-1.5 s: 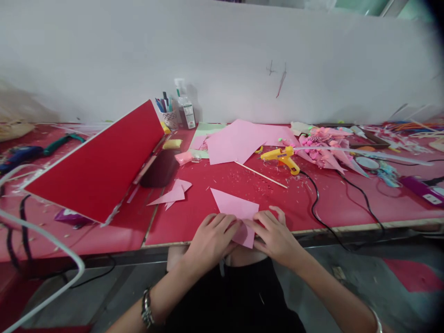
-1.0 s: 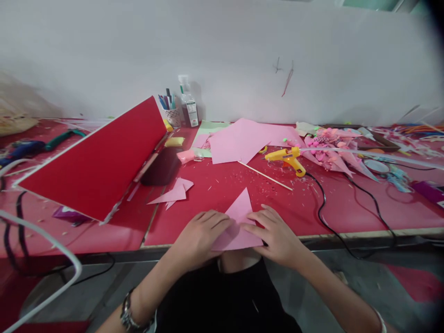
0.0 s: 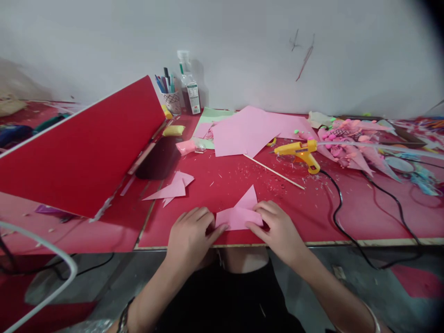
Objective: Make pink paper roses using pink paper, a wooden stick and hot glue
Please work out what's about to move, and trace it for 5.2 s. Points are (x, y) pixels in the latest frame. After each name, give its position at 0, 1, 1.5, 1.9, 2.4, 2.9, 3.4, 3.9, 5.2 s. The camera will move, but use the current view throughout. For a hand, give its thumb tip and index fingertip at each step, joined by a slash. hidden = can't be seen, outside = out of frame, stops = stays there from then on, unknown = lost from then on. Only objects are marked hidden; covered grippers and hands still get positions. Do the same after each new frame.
pink paper sheet: (240, 214) (239, 214) (237, 214) (241, 213) (242, 214) (244, 210) (246, 207) (258, 208) (258, 213)
left hand: (225, 224)/(210, 231) (201, 235)/(227, 230) (201, 237)/(222, 231) (198, 237)/(217, 230) (196, 236)/(219, 229) (217, 258)/(232, 235) (236, 223)/(241, 221) (247, 212)/(245, 195) (249, 210)/(247, 190)
right hand: (250, 220)/(252, 223) (254, 218)/(250, 213) (249, 232)/(228, 229) (267, 247)/(251, 228) (280, 242)/(265, 224) (252, 222)/(243, 200) (262, 198)/(256, 204) (261, 186)/(255, 189) (269, 201)/(263, 195)

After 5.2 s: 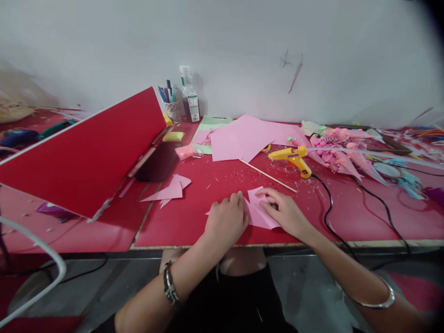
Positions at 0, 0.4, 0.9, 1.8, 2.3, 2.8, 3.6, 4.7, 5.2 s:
pink paper sheet: (252, 215) (253, 214) (253, 217) (252, 216) (252, 215) (252, 215) (237, 209) (254, 213) (246, 231)
rectangular pink paper strip: (259, 200) (265, 206) (263, 202) (271, 205) (276, 206) (282, 204) (223, 156) (202, 137) (202, 137)
left hand: (244, 211)/(241, 192) (244, 210)/(242, 192) (244, 210)/(241, 192) (244, 211)/(242, 192) (244, 210)/(242, 193) (244, 211)/(241, 193) (214, 162)/(209, 176) (223, 201)/(252, 204) (230, 238)/(235, 235)
right hand: (262, 203)/(256, 198) (263, 211)/(258, 204) (269, 212)/(264, 212) (277, 215)/(271, 216) (281, 214)/(275, 217) (287, 211)/(280, 211) (247, 217)/(251, 184) (268, 209)/(262, 210) (261, 229)/(249, 223)

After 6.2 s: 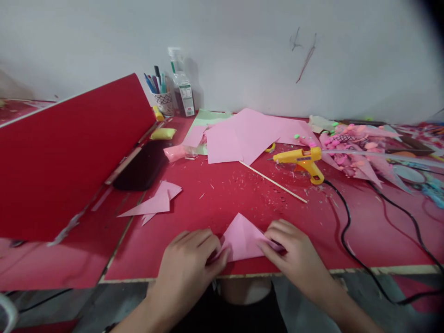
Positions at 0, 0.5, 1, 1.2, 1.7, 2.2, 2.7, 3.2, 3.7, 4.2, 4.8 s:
pink paper sheet: (242, 240) (242, 238) (242, 237) (240, 239) (239, 242) (240, 239) (241, 242) (244, 241) (247, 242) (250, 259) (256, 239)
left hand: (225, 248)/(213, 259) (222, 241)/(212, 254) (221, 251)/(235, 235) (222, 258)/(242, 231) (215, 268)/(244, 228) (213, 265)/(244, 225) (214, 269)/(244, 226) unknown
right hand: (260, 239)/(273, 253) (261, 233)/(271, 247) (261, 232)/(265, 244) (261, 231)/(264, 242) (261, 230)/(264, 241) (236, 276)/(216, 266) (250, 285)/(240, 263) (288, 268)/(276, 255) (288, 267)/(279, 242) (267, 280)/(257, 261) (261, 225)/(264, 233)

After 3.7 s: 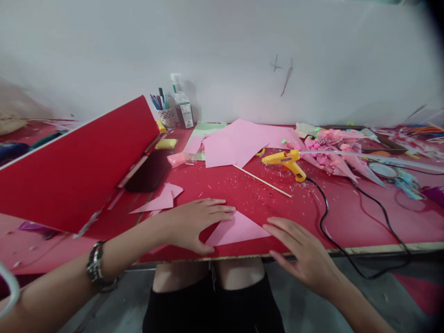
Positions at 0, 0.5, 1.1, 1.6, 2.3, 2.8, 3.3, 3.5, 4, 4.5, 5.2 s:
pink paper sheet: (237, 229) (241, 244) (242, 223) (223, 183) (226, 195) (224, 192) (217, 190) (217, 196) (221, 188) (223, 169) (218, 179)
left hand: (213, 253)/(235, 216) (236, 270)/(239, 236) (236, 208)/(234, 214) (214, 168)/(212, 174) (222, 186)/(213, 197) (220, 183)/(209, 196) (210, 183)/(193, 190) (213, 184)/(207, 191) (206, 177)/(203, 183) (194, 162)/(198, 166) (216, 177)/(222, 170)
right hand: (273, 249)/(265, 229) (255, 260)/(247, 246) (246, 211)/(250, 220) (234, 171)/(245, 184) (232, 183)/(228, 185) (239, 184)/(239, 187) (241, 173)/(238, 175) (230, 185)/(229, 189) (233, 177)/(236, 185) (239, 166)/(239, 175) (223, 195)/(222, 172)

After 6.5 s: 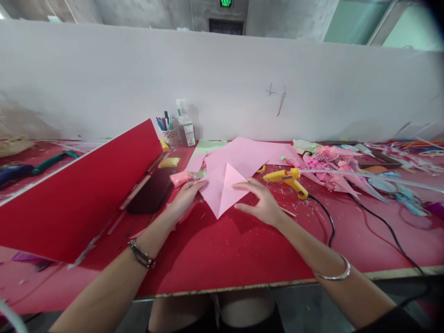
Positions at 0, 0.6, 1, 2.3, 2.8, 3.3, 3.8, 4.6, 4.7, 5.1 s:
pink paper sheet: (224, 190) (227, 189) (225, 183) (231, 186) (231, 188) (234, 192) (226, 195) (226, 196) (226, 194) (225, 192)
left hand: (208, 183)/(212, 186) (221, 197)/(223, 181) (218, 189)/(215, 175) (229, 197)/(227, 204) (228, 199)/(227, 204) (229, 203)/(234, 203) (231, 201)/(229, 208) (230, 198)/(226, 209) (229, 196)/(225, 209) (226, 193)/(217, 208)
right hand: (238, 203)/(233, 188) (243, 188)/(244, 194) (242, 189)/(245, 179) (234, 197)/(232, 196) (232, 200)/(229, 201) (232, 201)/(228, 200) (231, 204)/(226, 202) (241, 191)/(243, 194) (240, 192)/(244, 196) (234, 203)/(235, 194)

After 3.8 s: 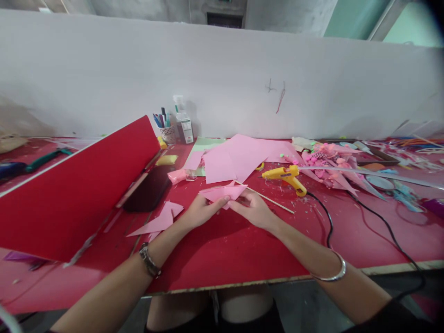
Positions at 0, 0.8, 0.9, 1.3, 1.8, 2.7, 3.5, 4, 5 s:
left hand: (229, 198)/(228, 206) (228, 195)/(225, 207) (227, 194)/(224, 207) (224, 190)/(215, 206) (229, 197)/(224, 209) (225, 192)/(217, 214) (223, 191)/(225, 210) (229, 197)/(223, 214) (229, 195)/(222, 210)
right hand: (229, 201)/(224, 200) (239, 189)/(242, 191) (238, 190)/(243, 194) (232, 200)/(234, 192) (231, 196)/(236, 207) (233, 194)/(233, 201) (234, 196)/(229, 194) (234, 195)/(232, 197) (230, 197)/(228, 205)

